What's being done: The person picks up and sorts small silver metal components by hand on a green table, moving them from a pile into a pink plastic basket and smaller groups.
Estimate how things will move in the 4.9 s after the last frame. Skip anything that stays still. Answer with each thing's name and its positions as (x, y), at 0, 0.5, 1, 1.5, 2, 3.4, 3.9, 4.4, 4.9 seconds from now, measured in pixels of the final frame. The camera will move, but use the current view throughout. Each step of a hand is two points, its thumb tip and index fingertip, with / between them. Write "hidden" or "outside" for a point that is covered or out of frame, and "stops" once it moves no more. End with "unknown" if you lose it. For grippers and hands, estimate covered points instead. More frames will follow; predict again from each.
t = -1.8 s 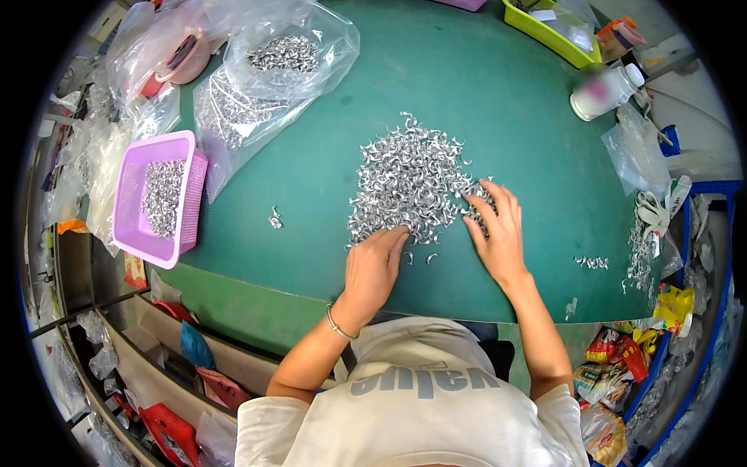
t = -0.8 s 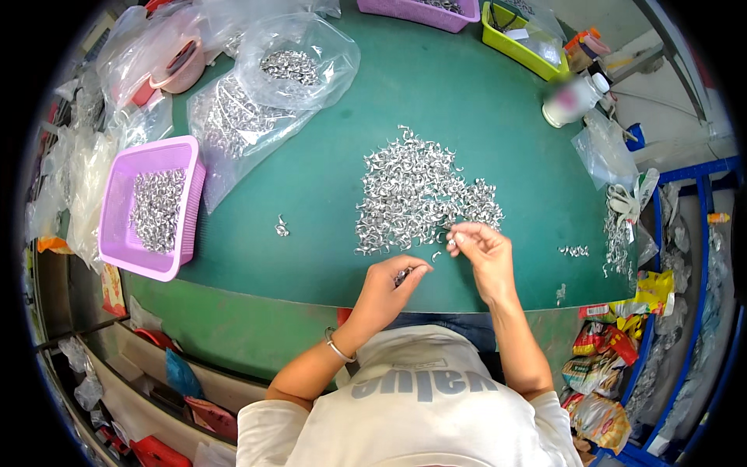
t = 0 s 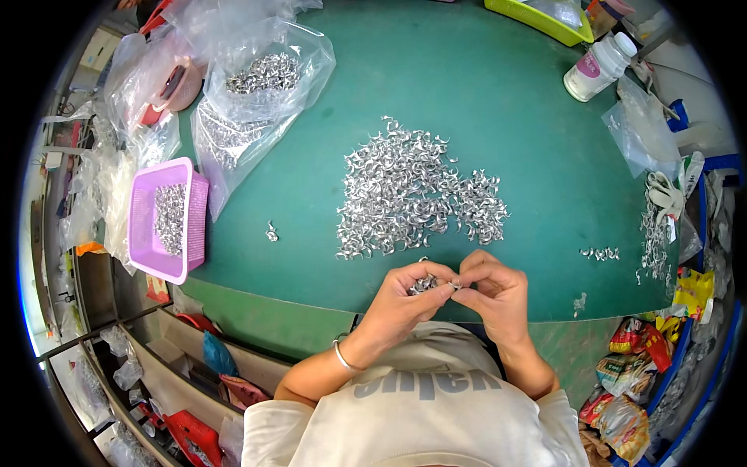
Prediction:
handful of small silver metal parts: (423, 285) (418, 292) (412, 283) (419, 280) (422, 287) (427, 286) (315, 265) (253, 255) (388, 291)
small curved silver metal part: hidden (470, 236) (461, 241) (454, 282) (457, 285) (453, 286) (335, 239) (260, 225) hidden
left hand: (448, 287)/(453, 280) (420, 280)/(434, 287) (432, 266)/(445, 271) (443, 278)/(450, 273) (445, 287)/(453, 286) (443, 285)/(457, 285) (328, 248)/(337, 241) (261, 234)/(264, 225) (392, 258)/(412, 267)
right hand: (451, 295)/(456, 279) (472, 250)/(477, 237) (469, 250)/(468, 245) (457, 288)/(459, 278) (455, 293)/(459, 283) (452, 293)/(457, 283) (452, 287)/(452, 280) (461, 246)/(463, 228) (464, 236)/(461, 231)

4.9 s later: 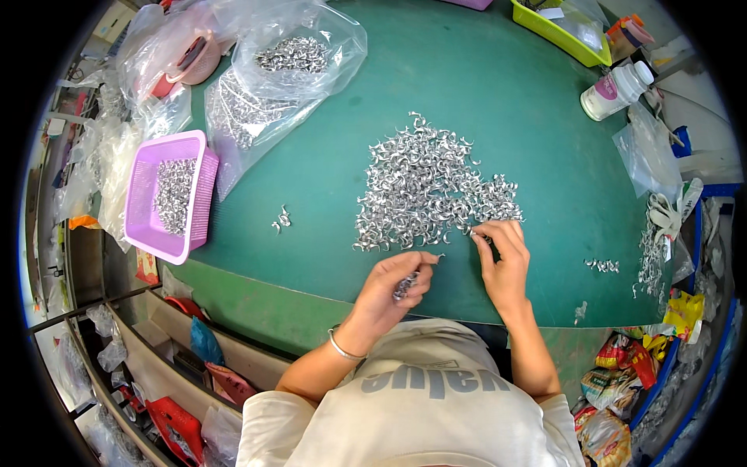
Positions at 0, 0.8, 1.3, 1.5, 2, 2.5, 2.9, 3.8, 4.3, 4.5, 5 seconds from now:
handful of small silver metal parts: (405, 285) (421, 284) (419, 288) (396, 278) (283, 244) (347, 260) (406, 274) (400, 284) (397, 290) (407, 281) (415, 278)
small curved silver metal part: (472, 232) (466, 279) (459, 284) (441, 269) (291, 221) (295, 231) stops
small curved silver metal part: hidden hidden hidden hidden hidden (477, 227) (457, 243) (446, 284) hidden hidden hidden
small curved silver metal part: (441, 257) (441, 257) (441, 257) (441, 257) (441, 257) (441, 257) (441, 257) (441, 257) (445, 257) (444, 272) (444, 274)
left hand: (413, 252)/(431, 262) (454, 284)/(457, 274) (456, 292)/(455, 280) (425, 271)/(424, 265) (299, 225)/(296, 220) (428, 259)/(440, 277) (432, 266)/(437, 267) (435, 278)/(439, 278) (411, 267)/(420, 271) (436, 280)/(439, 266) (439, 278)/(442, 272)
right hand: (481, 236)/(480, 231) (468, 285)/(467, 275) (463, 292)/(465, 283) (473, 271)/(475, 261) (470, 240)/(476, 230) (477, 240)/(481, 233) (464, 253)/(466, 246) (456, 289)/(464, 276) (444, 266)/(450, 254) (449, 274)/(448, 266) (447, 289)/(446, 282)

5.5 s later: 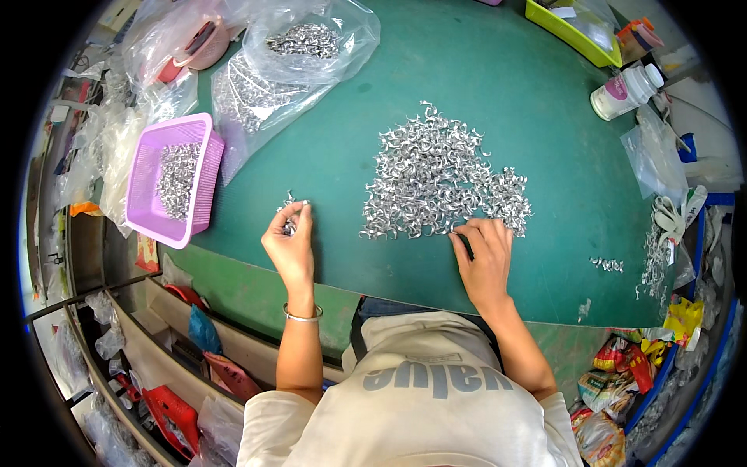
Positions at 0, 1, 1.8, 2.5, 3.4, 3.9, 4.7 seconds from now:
handful of small silver metal parts: (289, 226) (408, 282) (370, 257) (411, 273) (414, 277) (410, 284) (396, 257)
small curved silver metal part: (452, 232) (455, 279) (402, 236) hidden hidden hidden hidden
small curved silver metal part: hidden hidden (448, 235) (456, 269) (450, 284) hidden hidden
small curved silver metal part: hidden hidden hidden hidden hidden (447, 238) (433, 255)
left hand: (308, 208)/(307, 206) (446, 282)/(449, 271) (393, 242)/(392, 230) (442, 270)/(450, 267) (439, 276)/(439, 278) (414, 270)/(417, 275) (418, 248)/(426, 246)
right hand: (456, 238)/(463, 231) (456, 286)/(463, 273) (454, 241)/(457, 238) (458, 273)/(464, 261) (453, 285)/(454, 273) (455, 246)/(458, 239) (449, 259)/(452, 242)

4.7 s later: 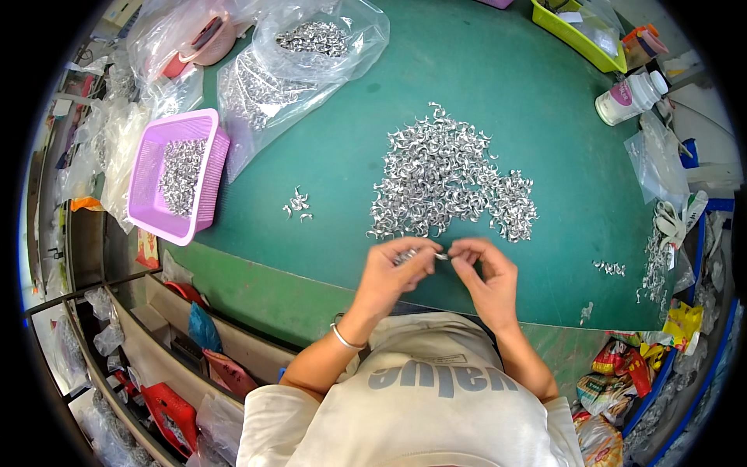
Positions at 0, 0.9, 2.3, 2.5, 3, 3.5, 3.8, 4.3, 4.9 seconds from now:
handful of small silver metal parts: (404, 257) (389, 268) (417, 286) (416, 293) (414, 301) (414, 295) (412, 296) (411, 301) (420, 302)
small curved silver metal part: hidden (438, 215) (465, 265) (471, 274) (471, 291) (470, 292) (472, 292) (473, 296) (484, 297)
left hand: (426, 248)/(434, 247) (392, 230)/(411, 245) (448, 268)/(453, 256) (453, 282)/(457, 267) (452, 291)/(457, 283) (455, 293)/(459, 280) (455, 297)/(456, 282) (456, 300)/(462, 281) (467, 302)/(473, 287)
right hand: (457, 260)/(460, 243) (440, 221)/(442, 210) (467, 268)/(473, 256) (472, 278)/(480, 266) (468, 296)/(481, 286) (469, 298)/(482, 288) (469, 299)/(483, 289) (470, 300)/(482, 289) (479, 303)/(490, 290)

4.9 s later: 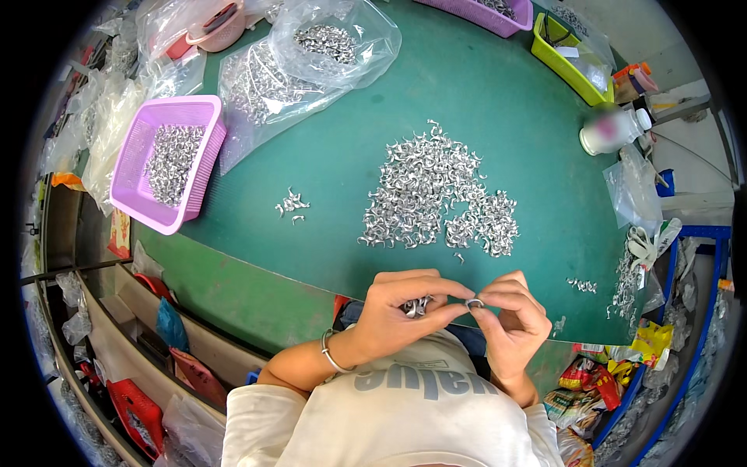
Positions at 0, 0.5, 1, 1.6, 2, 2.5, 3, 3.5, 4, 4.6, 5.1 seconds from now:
handful of small silver metal parts: (414, 307) (416, 311) (423, 313) (415, 317) (416, 318) (423, 313) (427, 311) (425, 309) (425, 308) (421, 311) (392, 267)
left hand: (458, 308)/(465, 294) (461, 316)/(466, 299) (464, 316)/(470, 301) (460, 317)/(469, 298) (462, 324)/(467, 304) (464, 322)/(473, 304) (468, 321)/(478, 302) (467, 316)/(476, 298) (465, 314)/(475, 296) (462, 317)/(471, 299) (425, 265)/(424, 259)
right hand: (468, 309)/(480, 297) (467, 311)/(477, 298) (471, 312)/(479, 301) (472, 315)/(488, 309) (470, 316)/(486, 310) (475, 315)/(488, 306) (478, 311)/(493, 303) (475, 313)/(490, 301) (471, 316)/(487, 304) (472, 308)/(486, 298) (498, 116)/(498, 115)

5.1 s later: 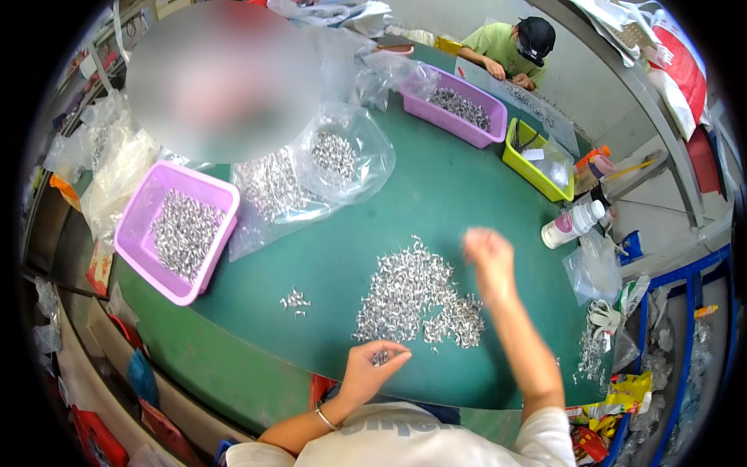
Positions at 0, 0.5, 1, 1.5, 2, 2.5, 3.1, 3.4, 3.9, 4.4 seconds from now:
handful of small silver metal parts: (381, 357) (384, 367) (388, 377) (373, 367) (359, 357) (346, 347) (364, 360) (374, 366) (386, 363) (393, 366)
small curved silver metal part: hidden hidden hidden (429, 303) (428, 353) (375, 342) hidden hidden hidden hidden
small curved silver metal part: hidden hidden hidden hidden hidden hidden hidden hidden (436, 318) (429, 353)
left hand: (408, 356)/(407, 352) (397, 351)/(408, 350) (397, 353)/(410, 365) (414, 363)/(421, 372) (415, 359)/(423, 358) (366, 340)/(369, 337) (343, 324)/(350, 329) (380, 339)/(396, 349) (409, 359)/(412, 353) (422, 361)/(422, 355)
right hand: (471, 234)/(470, 232) (443, 273)/(442, 258) (437, 337)/(439, 329) (431, 308)/(434, 304) (430, 359)/(431, 352) (441, 334)/(445, 318) (450, 328)/(455, 322) (441, 307)/(446, 301) (438, 321)/(441, 321) (432, 356)/(433, 351)

